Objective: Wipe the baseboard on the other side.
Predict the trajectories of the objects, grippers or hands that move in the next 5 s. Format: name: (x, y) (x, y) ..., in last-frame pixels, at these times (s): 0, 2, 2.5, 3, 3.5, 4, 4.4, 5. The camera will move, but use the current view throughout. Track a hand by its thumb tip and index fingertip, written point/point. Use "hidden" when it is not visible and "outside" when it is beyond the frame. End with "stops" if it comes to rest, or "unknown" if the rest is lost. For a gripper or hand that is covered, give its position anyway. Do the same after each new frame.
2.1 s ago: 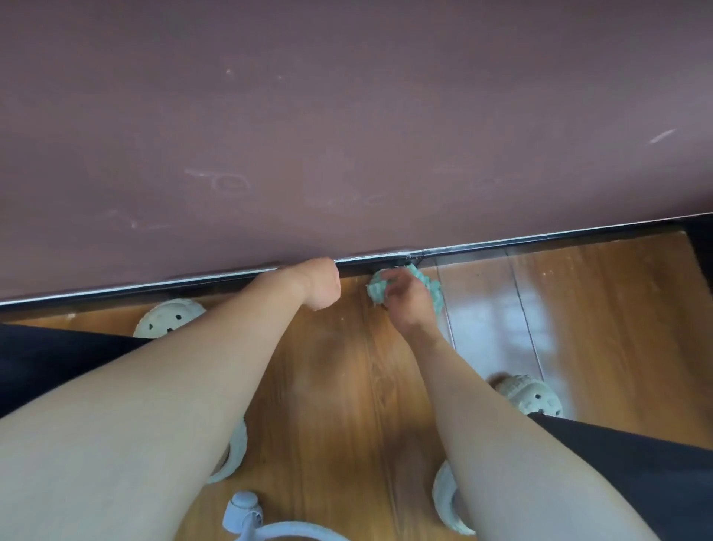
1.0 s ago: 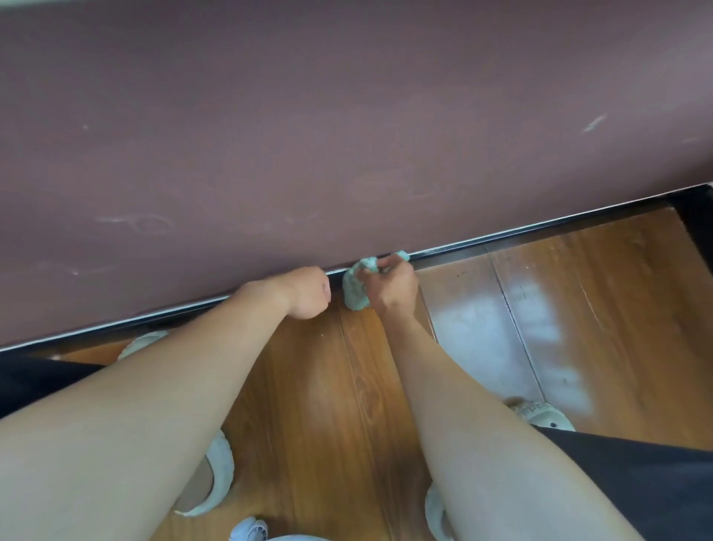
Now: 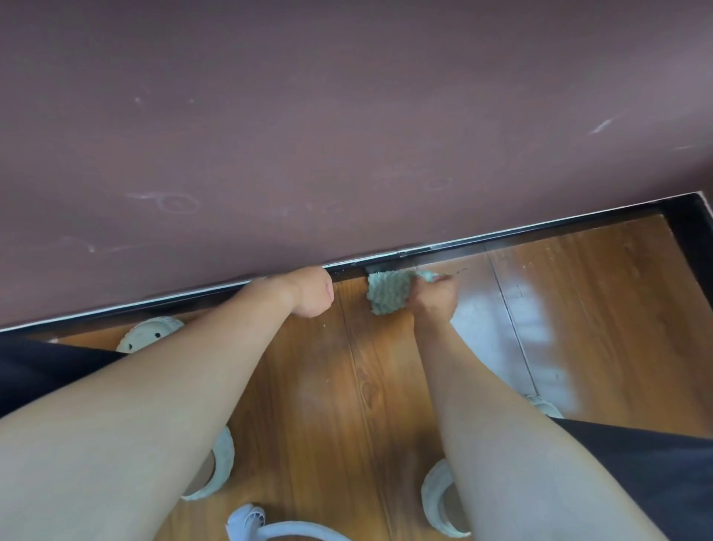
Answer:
light green cleaning cloth: (393, 289) (372, 282) (417, 265) (401, 265) (405, 309) (460, 290) (489, 293) (487, 280)
left hand: (318, 295)/(322, 304) (302, 304)/(304, 318) (345, 304)/(352, 312) (387, 293)/(384, 294) (412, 283)/(408, 291) (436, 290)/(428, 298) (479, 290)/(481, 284) (489, 263)/(493, 260)
right hand: (414, 279)/(423, 283) (396, 272)/(409, 266) (427, 253)/(441, 244) (415, 259)/(414, 252) (426, 281)/(425, 274) (478, 270)/(482, 269) (508, 282)/(494, 274) (479, 293)/(479, 269)

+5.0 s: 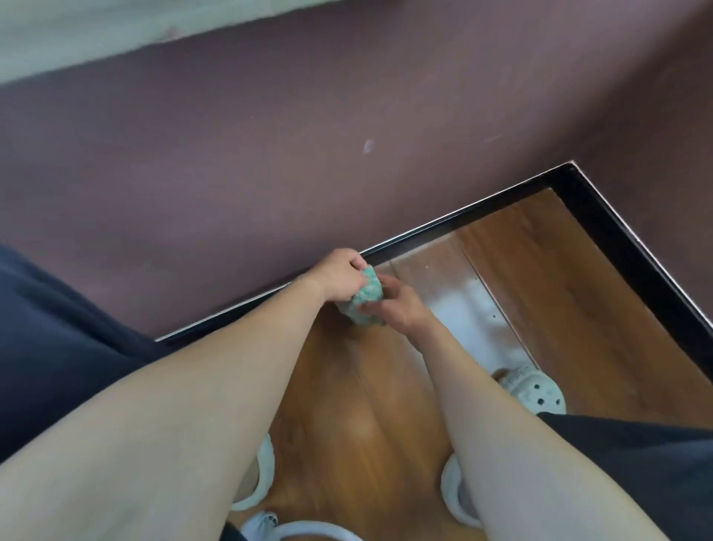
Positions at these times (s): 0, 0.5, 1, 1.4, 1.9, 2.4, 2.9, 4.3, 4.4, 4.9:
light green cleaning cloth: (365, 294) (358, 264) (358, 270) (314, 289) (334, 277) (345, 271) (335, 283) (354, 270) (347, 271) (427, 262)
left hand: (360, 278)/(366, 274) (300, 287)/(300, 295) (292, 290)/(295, 298) (295, 298)/(298, 301) (297, 295)/(299, 299) (292, 290)/(299, 292) (284, 290)/(297, 294) (299, 292)/(309, 302) (313, 291)/(318, 298) (375, 289)/(372, 300)
right hand: (357, 309)/(362, 284) (354, 263)/(360, 258) (363, 266)/(363, 257) (315, 293)/(308, 283) (336, 286)/(335, 269) (349, 282)/(351, 257) (343, 286)/(350, 268) (356, 272)/(362, 253) (345, 284)/(347, 263) (431, 245)/(433, 251)

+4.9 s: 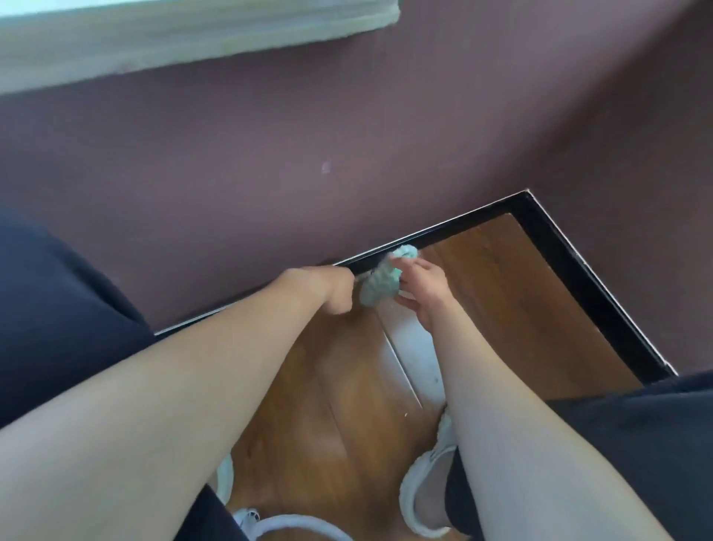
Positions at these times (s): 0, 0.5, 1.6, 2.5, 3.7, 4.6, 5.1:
light green cleaning cloth: (385, 277) (401, 293) (358, 270) (364, 267) (374, 263) (421, 245) (446, 236)
left hand: (335, 300)/(332, 311) (370, 264)/(371, 275) (353, 264)/(352, 275) (342, 268)/(341, 271) (360, 272)/(360, 282) (419, 236)/(418, 246) (431, 230)/(437, 240)
right hand: (389, 260)/(392, 266) (412, 284)/(418, 272) (363, 273)/(359, 264) (378, 267)/(368, 255) (385, 264)/(380, 249) (425, 241)/(423, 232) (456, 231)/(457, 216)

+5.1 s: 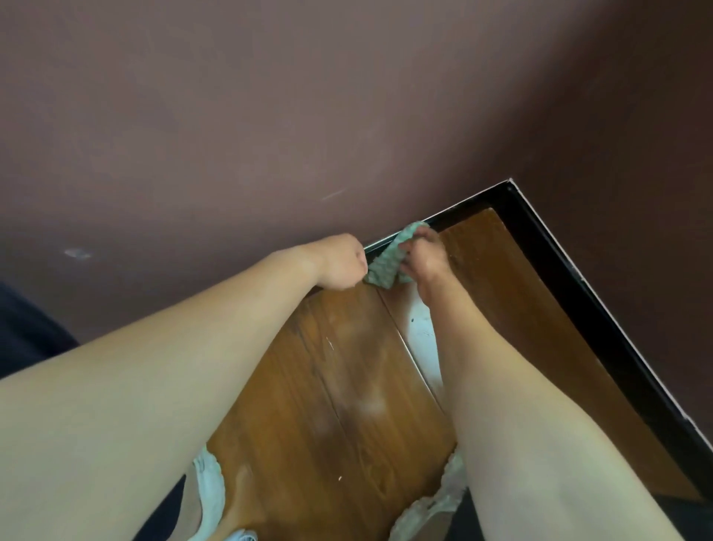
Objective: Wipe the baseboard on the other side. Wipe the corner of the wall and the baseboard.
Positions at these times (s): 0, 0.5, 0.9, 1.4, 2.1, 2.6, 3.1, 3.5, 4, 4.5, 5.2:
light green cleaning cloth: (393, 257) (385, 257) (377, 271) (444, 267) (446, 318) (480, 274) (468, 249) (453, 221) (426, 234) (443, 222) (469, 208)
left hand: (353, 265)/(361, 278) (358, 279)/(360, 293) (367, 273)/(373, 283) (415, 279)/(413, 290) (430, 320)/(412, 287) (463, 259)/(454, 252) (458, 240)/(450, 236) (429, 243)/(423, 244) (420, 253)/(417, 255) (434, 245)/(430, 250) (458, 228)/(457, 238)
right hand: (406, 250)/(407, 229) (398, 260)/(396, 241) (368, 252)/(361, 251) (450, 263)/(437, 258) (467, 319)/(461, 279) (488, 285)/(510, 255) (479, 249)/(475, 240) (470, 208)/(477, 187) (429, 243)/(419, 229) (452, 238)/(449, 211) (474, 228)/(473, 198)

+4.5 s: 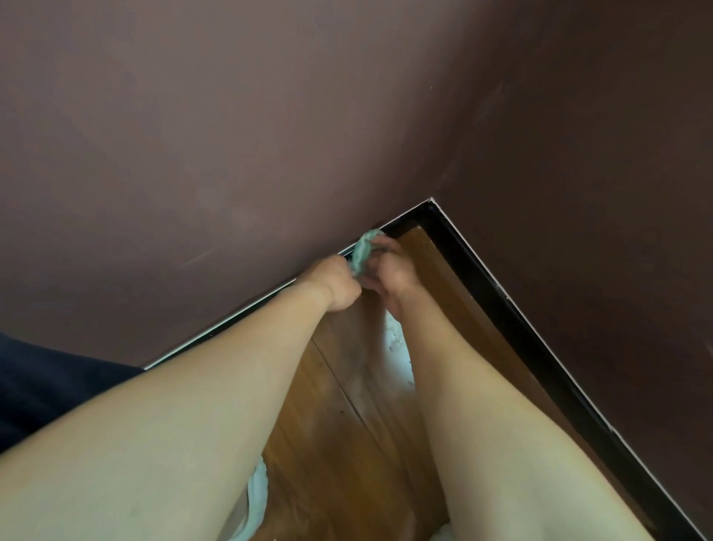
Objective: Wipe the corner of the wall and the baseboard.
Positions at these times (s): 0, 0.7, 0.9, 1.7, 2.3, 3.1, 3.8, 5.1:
light green cleaning cloth: (363, 251) (389, 234) (409, 226) (410, 220) (401, 235) (393, 239) (419, 230) (433, 260)
left hand: (352, 279)/(350, 284) (378, 257)/(377, 268) (387, 262)/(387, 270) (392, 265)/(393, 271) (394, 271)/(395, 278) (385, 270)/(384, 267) (420, 258)/(411, 274) (442, 253)/(432, 252)
right hand: (373, 268)/(368, 239) (395, 256)/(394, 222) (410, 235)/(424, 200) (411, 232)/(420, 205) (403, 250)/(404, 237) (413, 233)/(400, 231) (426, 222)/(426, 217) (487, 293)/(492, 290)

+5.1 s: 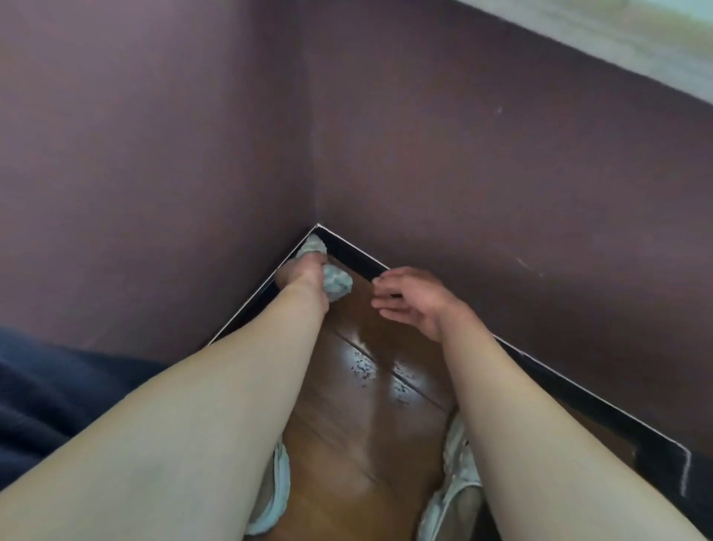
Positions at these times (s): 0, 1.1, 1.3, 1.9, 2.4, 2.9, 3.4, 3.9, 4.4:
light green cleaning cloth: (328, 272) (332, 246) (357, 267) (367, 273) (365, 268) (368, 269) (383, 281) (396, 288) (405, 295)
left hand: (333, 264)/(323, 266) (327, 243)/(337, 243) (354, 275)/(365, 272) (362, 276)/(362, 267) (361, 268)/(359, 263) (372, 267)/(366, 261) (385, 277)/(379, 272) (400, 284)/(392, 274) (410, 299)/(403, 291)
right hand: (372, 282)/(377, 278) (381, 298)/(379, 295) (372, 304)/(370, 302) (390, 316)/(386, 316) (396, 318)/(390, 317) (395, 321)/(391, 320) (398, 320)/(395, 320) (407, 325)/(405, 324) (410, 328)/(406, 328)

